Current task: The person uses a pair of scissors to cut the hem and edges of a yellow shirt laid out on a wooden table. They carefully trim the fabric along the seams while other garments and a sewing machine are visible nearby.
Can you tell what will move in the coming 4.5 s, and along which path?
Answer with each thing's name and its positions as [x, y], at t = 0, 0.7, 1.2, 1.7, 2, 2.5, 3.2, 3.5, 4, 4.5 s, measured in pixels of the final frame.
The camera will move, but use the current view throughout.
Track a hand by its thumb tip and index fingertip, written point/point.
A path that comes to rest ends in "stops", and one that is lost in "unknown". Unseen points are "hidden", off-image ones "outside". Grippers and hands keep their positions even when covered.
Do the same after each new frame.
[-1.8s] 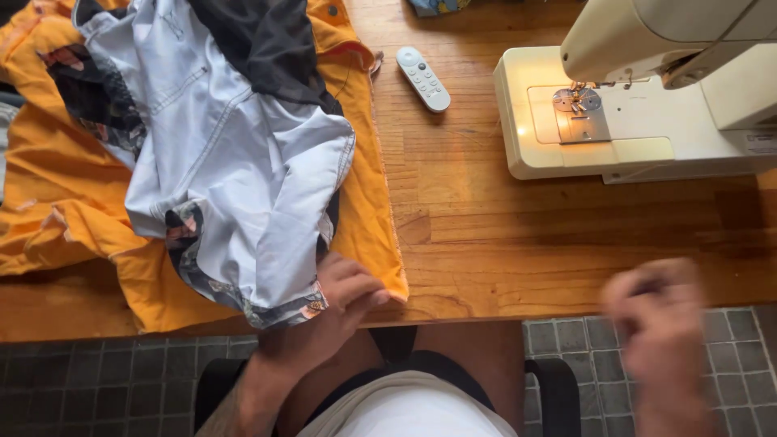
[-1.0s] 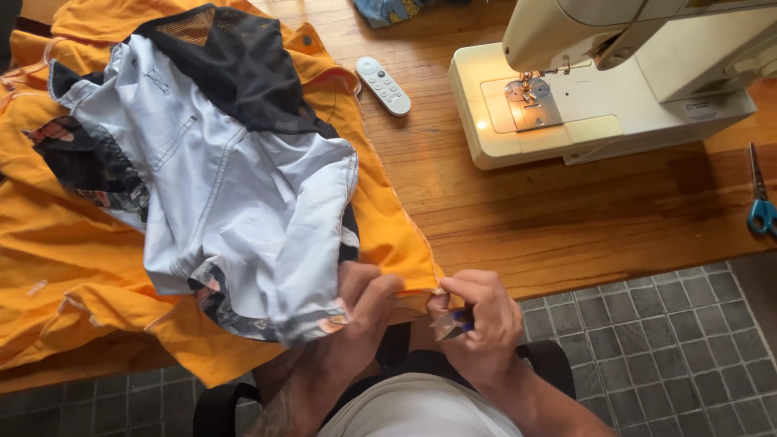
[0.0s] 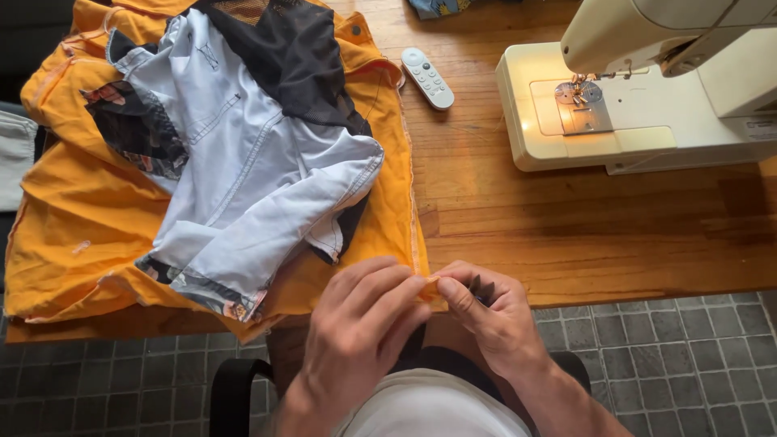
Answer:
small dark blue thread snips: [481, 290] [476, 288] [466, 331] [427, 309] [435, 291] [431, 289] stops
left hand: [423, 304]/[416, 283] [426, 299]/[411, 295] [403, 299]/[402, 299] [415, 286]/[417, 280] [412, 279]/[419, 275] [412, 276]/[414, 284] stops
right hand: [442, 285]/[434, 293] [437, 290]/[427, 292] [472, 349]/[434, 313] [440, 321]/[420, 318] [441, 303]/[429, 296] [435, 306]/[437, 275] stops

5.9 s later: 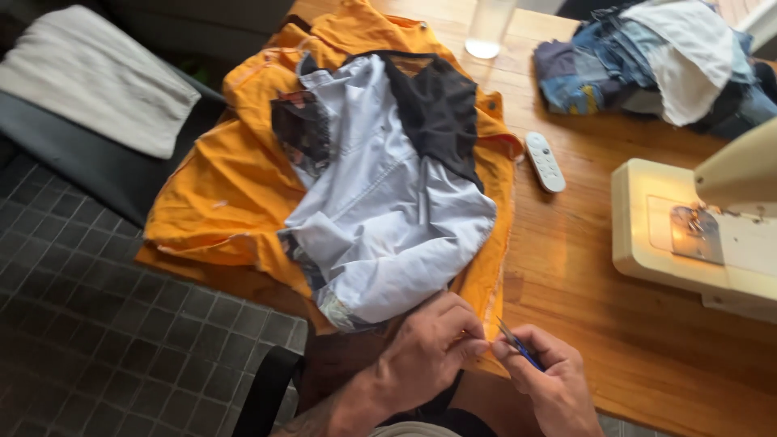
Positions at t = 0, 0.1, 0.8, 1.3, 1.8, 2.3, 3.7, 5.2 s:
yellow-orange shirt: [267, 194] [264, 192] [252, 191] [266, 195] [273, 200] [277, 199] [293, 200] [299, 202]
small dark blue thread snips: [521, 347] [518, 340] [508, 344] [507, 335] [509, 338] [503, 354] [507, 364] [508, 367]
left hand: [490, 340]/[476, 343] [487, 336]/[471, 339] [475, 337]/[466, 337] [471, 331]/[471, 330] [473, 334]/[474, 335] [476, 325]/[476, 332] [478, 326]/[484, 329] [481, 329]/[485, 330]
right hand: [494, 348]/[500, 360] [495, 340]/[497, 347] [481, 344]/[488, 353] [488, 334]/[489, 341] [485, 335]/[489, 340] [509, 368]/[493, 378] [510, 347]/[506, 390] [507, 348]/[507, 392]

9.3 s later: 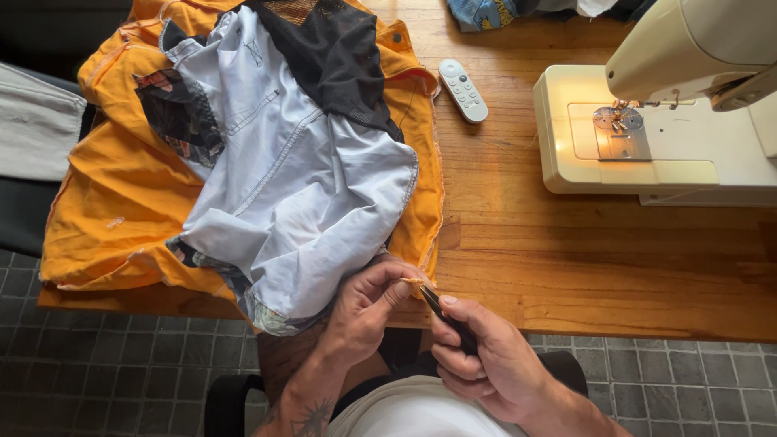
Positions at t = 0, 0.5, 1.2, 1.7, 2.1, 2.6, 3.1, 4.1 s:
small dark blue thread snips: [447, 316] [445, 314] [453, 292] [445, 292] stops
right hand: [444, 298]/[453, 339] [441, 296]/[450, 336] [448, 309]/[449, 311] [447, 309]/[445, 280] [447, 301]/[442, 277] [447, 301]/[440, 278] [456, 299]/[440, 271] [447, 300]/[447, 284]

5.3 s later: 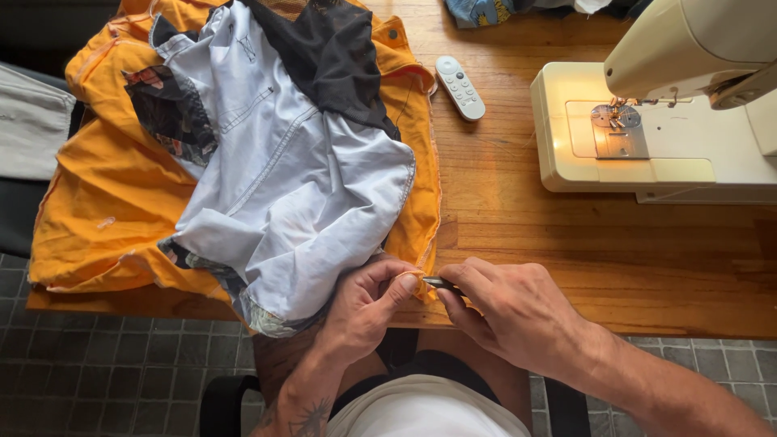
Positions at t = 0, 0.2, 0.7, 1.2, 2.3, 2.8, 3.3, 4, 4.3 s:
yellow-orange shirt: [163, 198] [163, 198] [161, 200] [161, 200] [152, 212] [151, 218] [151, 212] [149, 216] [154, 212]
small dark blue thread snips: [442, 284] [440, 283] [440, 286] [438, 287] [471, 284] [469, 284] [463, 275] [445, 329] [447, 328]
left hand: [414, 280]/[421, 279] [415, 280]/[422, 280] [420, 281]/[421, 281] [423, 282]/[424, 283] [416, 292]/[419, 293] [421, 288]/[429, 289] [430, 296]/[431, 283] [417, 291]/[422, 285] [418, 293]/[422, 287]
right hand: [442, 296]/[443, 281] [443, 295]/[444, 281] [445, 298]/[447, 283] [448, 296]/[464, 302] [436, 297]/[440, 297] [434, 284]/[434, 289] [453, 281]/[437, 280] [442, 304]/[428, 339] [444, 301]/[429, 336]

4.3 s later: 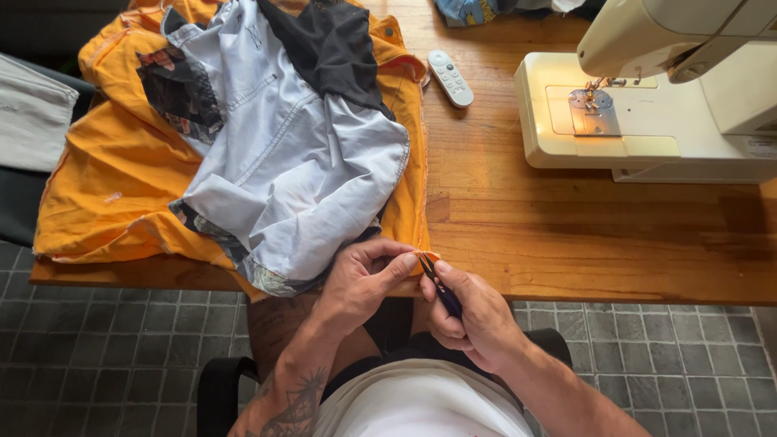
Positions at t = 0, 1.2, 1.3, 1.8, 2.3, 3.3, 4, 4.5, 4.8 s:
yellow-orange shirt: [168, 174] [171, 165] [173, 165] stops
small dark blue thread snips: [442, 289] [463, 263] [464, 264] [472, 262] [478, 275] [449, 292] [465, 267] [480, 256] [475, 253]
right hand: [439, 263]/[425, 298] [435, 270]/[432, 254] [433, 266]/[433, 265] [437, 262]/[442, 267] [448, 279]/[448, 266] [448, 279]/[444, 312] [469, 270]/[461, 294] [442, 263]/[445, 267] [441, 259]/[442, 266]

